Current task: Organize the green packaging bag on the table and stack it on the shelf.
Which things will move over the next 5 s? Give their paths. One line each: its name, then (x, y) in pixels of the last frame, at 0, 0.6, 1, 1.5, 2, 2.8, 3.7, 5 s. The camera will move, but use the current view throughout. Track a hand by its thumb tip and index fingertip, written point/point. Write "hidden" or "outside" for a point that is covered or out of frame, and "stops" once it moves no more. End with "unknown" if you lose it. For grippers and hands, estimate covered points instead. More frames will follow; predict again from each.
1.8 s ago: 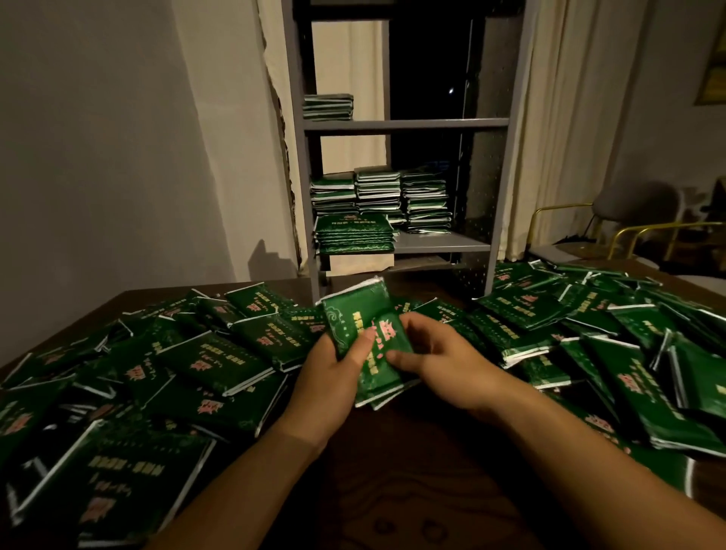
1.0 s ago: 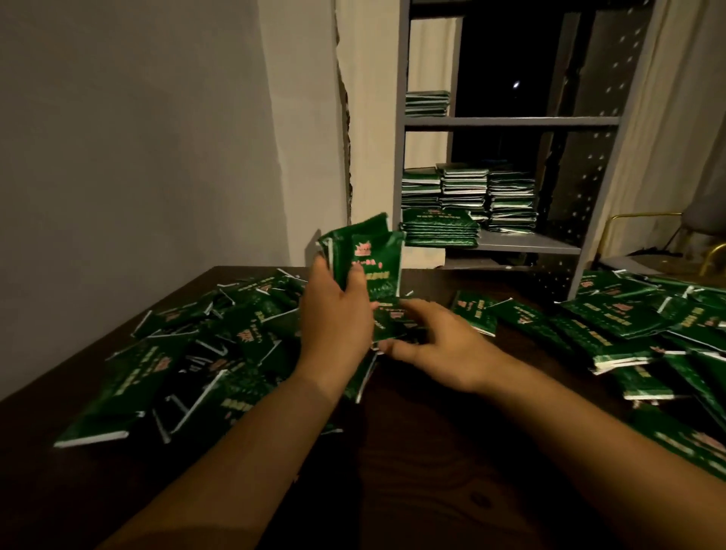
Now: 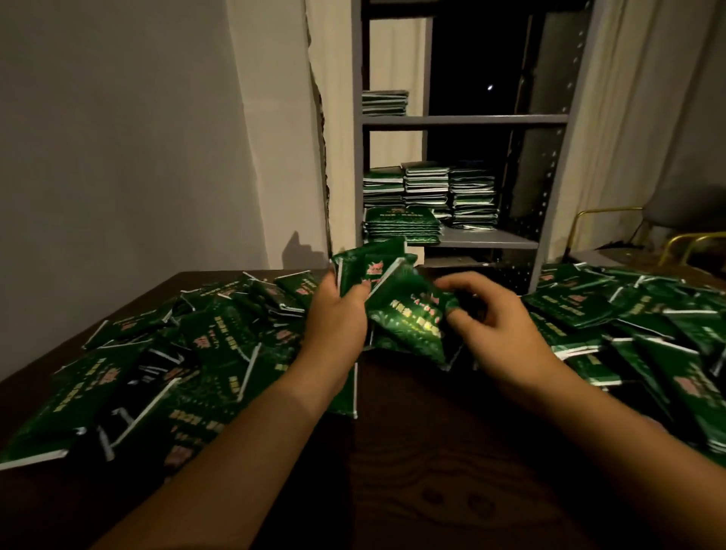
stack of green packets: (388, 295) (420, 313) (437, 329) (446, 334) (442, 341) (481, 262) (473, 226) (483, 225)
left hand: (363, 280)/(370, 272) (395, 320)/(386, 298) (429, 324)/(423, 308) (444, 362)/(428, 321) (420, 351)/(421, 309) (477, 251)/(471, 259) (488, 261)/(479, 260) (476, 262)/(478, 266)
right hand: (448, 309)/(432, 285) (479, 338)/(475, 264) (472, 351)/(468, 277) (460, 356)/(456, 314) (469, 348)/(462, 318) (516, 290)/(507, 251) (498, 261)/(489, 222) (551, 240)/(549, 253)

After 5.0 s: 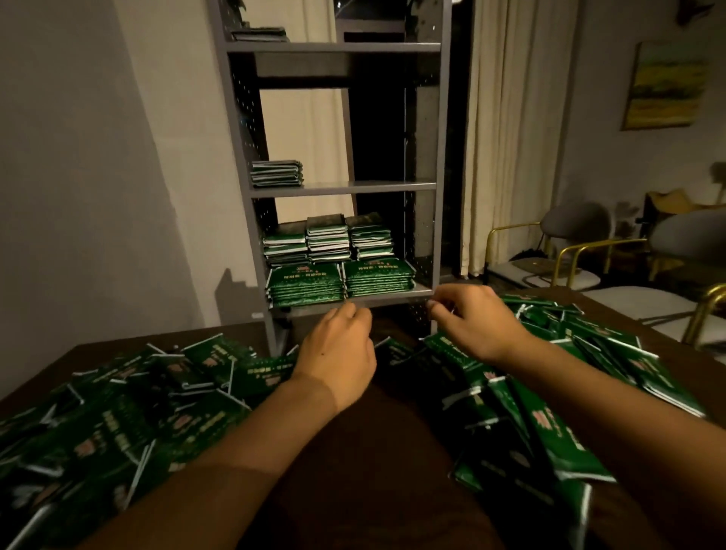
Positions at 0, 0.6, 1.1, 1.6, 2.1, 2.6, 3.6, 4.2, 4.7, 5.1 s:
stack of green packets: hidden hidden hidden hidden hidden (418, 463) (419, 455) (404, 450) (395, 440) (392, 440)
green packet with gold lettering: hidden (522, 489) (522, 489) (509, 533) outside outside stops
loose heap of green packets: (516, 403) (527, 394) (536, 398) (517, 437) (419, 475) (353, 486) (350, 492) stops
left hand: (363, 328)/(368, 329) (493, 389)/(462, 338) (522, 359)/(499, 327) (517, 410)/(487, 369) (392, 431)/(370, 397) (406, 508)/(372, 401) (361, 427)/(362, 401) (382, 429)/(366, 426) (382, 425)/(367, 417) (377, 424)/(370, 418)
right hand: (426, 301)/(426, 311) (532, 385)/(552, 327) (543, 393)/(547, 342) (525, 430)/(526, 368) (417, 429)/(418, 394) (409, 373)/(390, 368) (394, 451)/(403, 407) (420, 471)/(447, 436) (423, 462)/(428, 433) (397, 470)/(403, 424)

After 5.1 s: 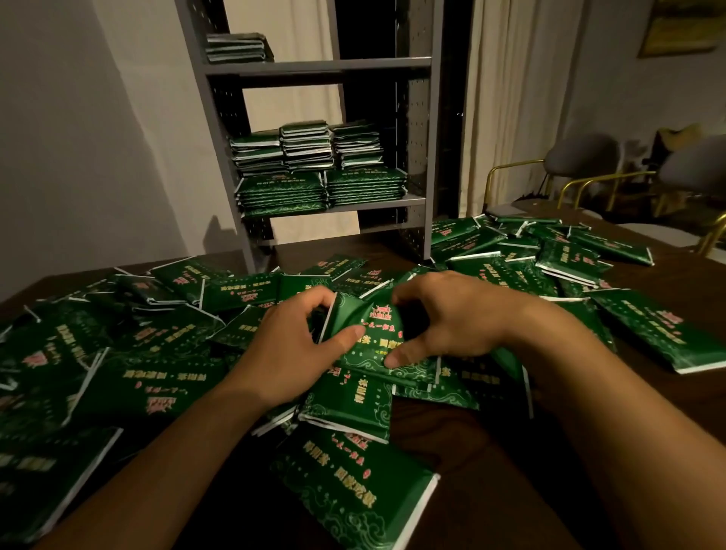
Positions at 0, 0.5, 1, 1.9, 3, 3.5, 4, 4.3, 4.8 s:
stack of green packets: (377, 339) (377, 332) (345, 285) (255, 259) (304, 275) (297, 277) (309, 275) (332, 287) (339, 307)
left hand: (361, 326)/(353, 320) (358, 321)/(354, 315) (341, 285)/(348, 274) (266, 270)/(264, 267) (300, 274)/(297, 269) (298, 277)/(295, 270) (301, 271)/(283, 264) (337, 312)/(309, 277) (310, 321)/(314, 270)
right hand: (381, 367)/(390, 326) (398, 365)/(412, 322) (388, 316)/(382, 271) (396, 266)/(407, 225) (381, 370)/(350, 341) (339, 387)/(328, 340) (373, 310)/(356, 244) (337, 303)/(364, 212) (363, 331)/(356, 222)

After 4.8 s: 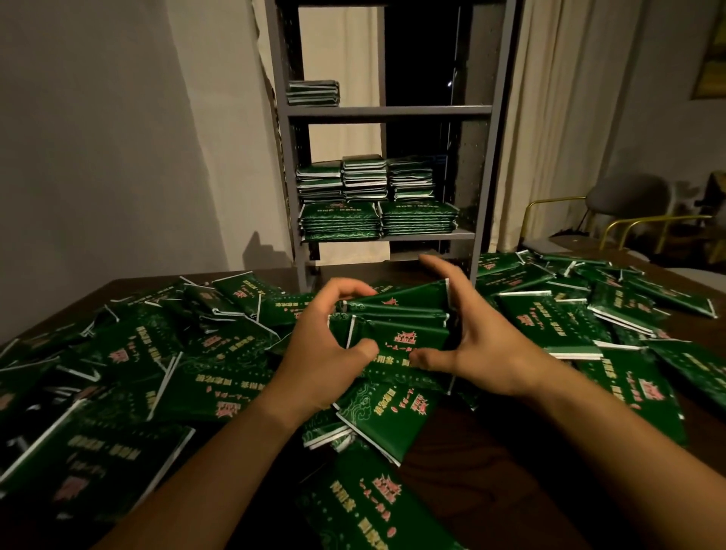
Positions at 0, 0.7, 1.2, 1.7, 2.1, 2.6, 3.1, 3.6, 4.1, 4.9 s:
stack of green packets: (397, 335) (393, 335) (402, 270) (368, 217) (349, 224) (347, 189) (328, 196) (336, 191) (336, 188) (339, 196)
left hand: (367, 345)/(376, 297) (364, 351)/(364, 290) (382, 233)/(352, 232) (344, 193)/(320, 203) (339, 204)/(334, 222) (340, 255)/(340, 249) (336, 255)/(331, 255) (331, 231)/(327, 229) (327, 222)/(321, 218) (339, 314)/(355, 315)
right hand: (416, 360)/(416, 256) (412, 347)/(410, 286) (423, 254)/(430, 245) (381, 238)/(402, 176) (386, 241)/(381, 205) (383, 208)/(377, 177) (366, 216)/(358, 189) (352, 219)/(368, 210) (349, 203)/(361, 207) (425, 349)/(419, 322)

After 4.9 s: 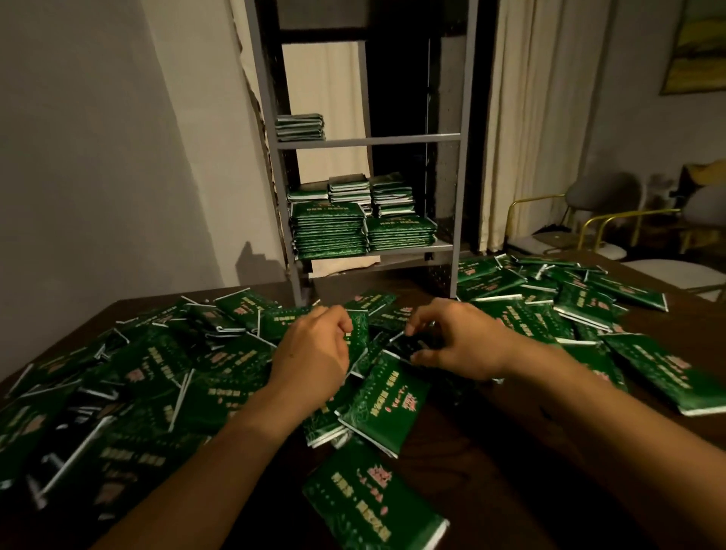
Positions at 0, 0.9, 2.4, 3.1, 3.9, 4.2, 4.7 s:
stack of green packets: (420, 352) (394, 393) (336, 307) (305, 305) (363, 332) (362, 333) (370, 336)
left hand: (334, 330)/(348, 329) (365, 343)/(372, 343) (330, 316)/(320, 294) (281, 318)/(277, 301) (325, 328)/(321, 318) (326, 321)/(333, 310) (358, 341)/(347, 315)
right hand: (410, 357)/(404, 333) (390, 364)/(393, 354) (372, 319)/(388, 289) (355, 372)/(349, 358) (409, 339)/(406, 279) (402, 346)/(405, 284) (386, 347)/(385, 315)

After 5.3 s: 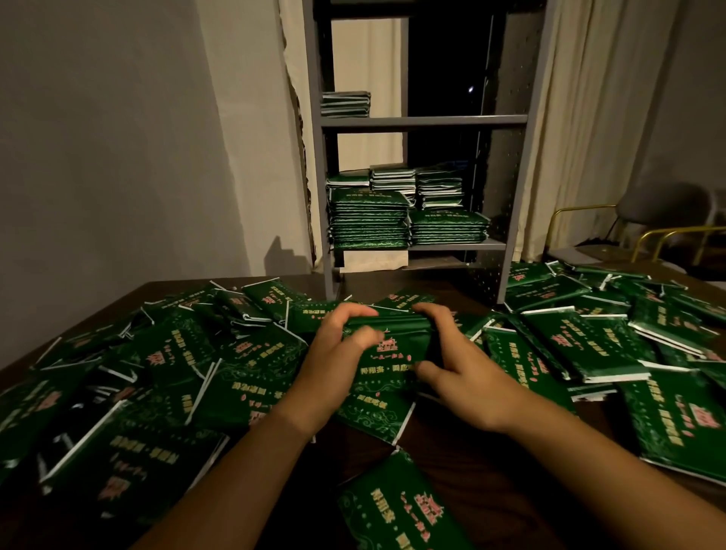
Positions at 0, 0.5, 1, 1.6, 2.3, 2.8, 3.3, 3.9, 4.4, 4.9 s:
stack of green packets: (391, 352) (417, 317) (429, 271) (454, 234) (444, 199) (439, 200) (447, 195) stops
left hand: (381, 332)/(383, 315) (396, 315)/(398, 306) (417, 263)/(407, 268) (450, 213)/(451, 225) (451, 245)/(443, 240) (450, 237)/(445, 235) (453, 217)/(447, 214) (453, 221)/(449, 225) (379, 279)/(386, 287) (354, 353)/(364, 345)
right hand: (415, 360)/(408, 302) (446, 318)/(450, 290) (448, 315)/(462, 240) (470, 257)/(483, 217) (475, 216)/(469, 191) (463, 221)/(455, 185) (449, 215)/(461, 215) (460, 212)/(475, 223) (442, 305)/(447, 311) (378, 425)/(407, 354)

